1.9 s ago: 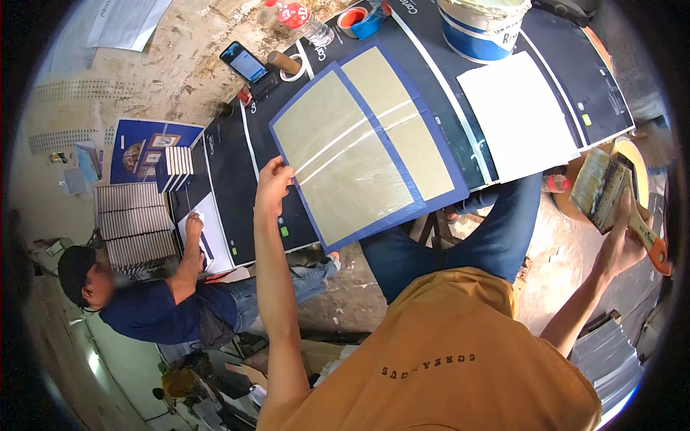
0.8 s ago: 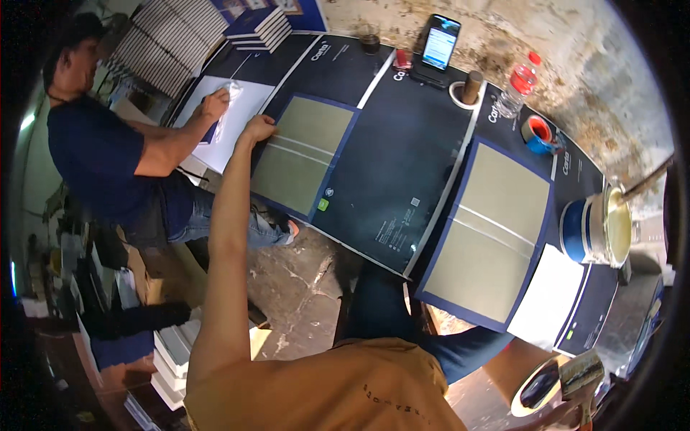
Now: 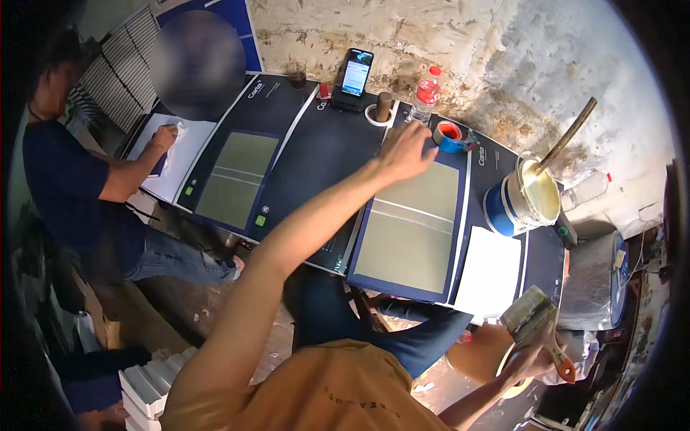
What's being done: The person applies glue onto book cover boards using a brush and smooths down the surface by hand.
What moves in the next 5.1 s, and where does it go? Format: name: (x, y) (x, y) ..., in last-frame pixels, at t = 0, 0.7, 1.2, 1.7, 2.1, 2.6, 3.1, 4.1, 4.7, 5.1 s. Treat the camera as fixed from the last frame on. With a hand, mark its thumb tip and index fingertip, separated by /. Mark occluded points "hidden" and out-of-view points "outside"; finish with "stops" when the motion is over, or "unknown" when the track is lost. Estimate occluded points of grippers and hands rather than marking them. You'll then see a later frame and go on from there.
wide glue brush with orange-tipped wooden handle: (539, 329) (521, 305) (519, 305) (518, 308) (516, 309) (518, 314) (517, 309) (519, 305) (518, 300) (526, 301)
left hand: (433, 149)/(425, 133) (439, 179)/(425, 146) (444, 187)/(428, 158) (441, 192)/(424, 170) (440, 193)/(428, 148) (445, 213)/(427, 168) (452, 216)/(431, 165) (450, 218)/(438, 203) (448, 220)/(441, 201) (448, 215)/(440, 185)
right hand: (550, 326)/(552, 332) (534, 299)/(531, 309) (530, 299)/(530, 304) (533, 306)/(532, 312) (528, 310)/(529, 314) (528, 313)/(527, 317) (527, 308)/(528, 310) (530, 303)/(530, 308) (529, 298)/(528, 302) (536, 300)/(537, 305)

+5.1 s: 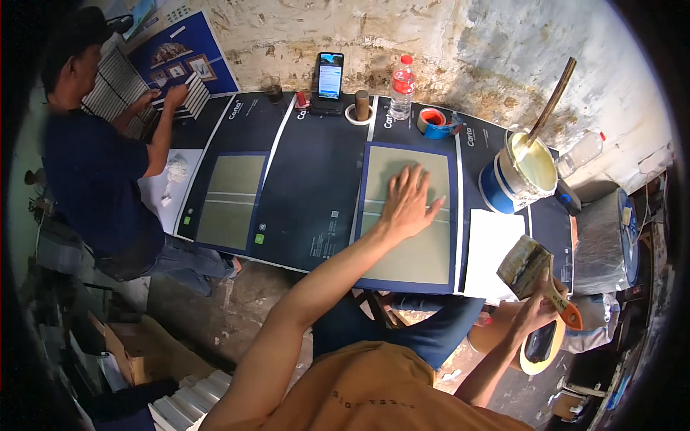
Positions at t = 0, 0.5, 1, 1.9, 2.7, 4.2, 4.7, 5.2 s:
wide glue brush with orange-tipped wooden handle: (537, 277) (555, 270) (596, 97) (591, 136) (617, 222) (620, 224) (623, 251) (634, 232)
left hand: (444, 202)/(431, 172) (440, 129)/(437, 130) (448, 143)/(443, 145) (449, 149)/(444, 148) (442, 145)/(438, 144) (510, 231)/(518, 218) (467, 140)/(461, 125) (452, 140)/(448, 137)
right hand: (547, 275)/(549, 279) (559, 271)/(563, 268) (606, 113)/(605, 109) (602, 152)/(597, 144) (619, 237)/(617, 233) (623, 243)/(626, 235) (624, 265)/(626, 258) (637, 252)/(636, 246)

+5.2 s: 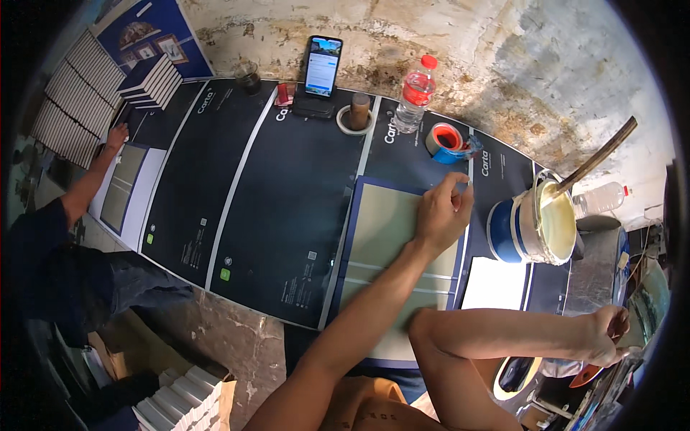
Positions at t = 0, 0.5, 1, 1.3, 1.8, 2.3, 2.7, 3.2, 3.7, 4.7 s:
wide glue brush with orange-tipped wooden handle: (631, 329) (643, 316) (647, 305) (647, 303) (645, 297) (644, 296) (643, 295) (639, 298) (616, 259) (571, 207)
left hand: (470, 189)/(465, 182) (472, 190)/(467, 188) (469, 187)/(465, 187) (473, 187)/(467, 187) (469, 187)/(464, 188) (470, 186)/(465, 187) (470, 185)/(465, 186) (472, 187)/(468, 188) (481, 196)/(479, 202) (460, 171)/(453, 180)
right hand: (626, 350)/(627, 343) (636, 336)/(639, 326) (638, 333)/(639, 326) (640, 332)/(643, 326) (639, 324)/(639, 321) (637, 325)/(637, 322) (636, 326)/(635, 324) (632, 296)/(633, 299) unknown

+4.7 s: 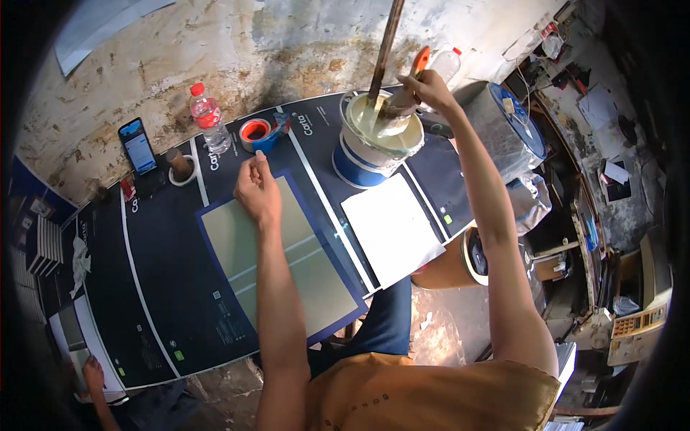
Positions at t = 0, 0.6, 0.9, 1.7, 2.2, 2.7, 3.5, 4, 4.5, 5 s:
wide glue brush with orange-tipped wooden handle: (401, 101) (411, 96) (427, 105) (432, 90) (231, 189) (357, 209) (354, 273) (306, 214) (334, 266) (342, 298)
left hand: (263, 151)/(266, 161) (262, 150)/(263, 158) (264, 150)/(265, 158) (106, 365)/(107, 315) (237, 315)/(261, 297) (227, 343)/(252, 315) (228, 360)/(252, 317) (243, 337)/(267, 301) (231, 353)/(250, 309) (226, 364)/(242, 313)
right hand: (401, 81)/(409, 90) (399, 70)/(417, 84) (428, 82)/(439, 97) (413, 51)/(421, 64) (219, 185)/(209, 148) (351, 202)/(350, 189) (340, 265)/(351, 261) (290, 212)/(303, 204) (328, 260)/(336, 251) (338, 293)/(346, 285)

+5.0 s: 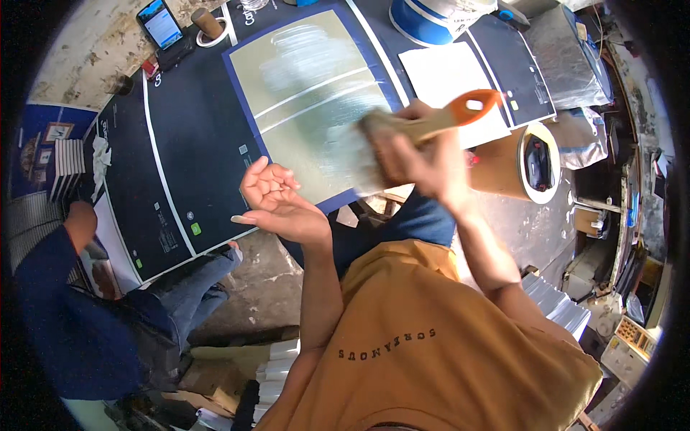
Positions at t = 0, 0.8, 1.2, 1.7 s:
wide glue brush with orange-tipped wooden handle: (397, 140) (375, 51) outside outside
left hand: (233, 224)/(263, 158) (241, 218)/(276, 162) (251, 211)/(288, 164) (251, 217)/(286, 170)
right hand: (392, 131)/(402, 126) (372, 55)/(372, 41) outside outside

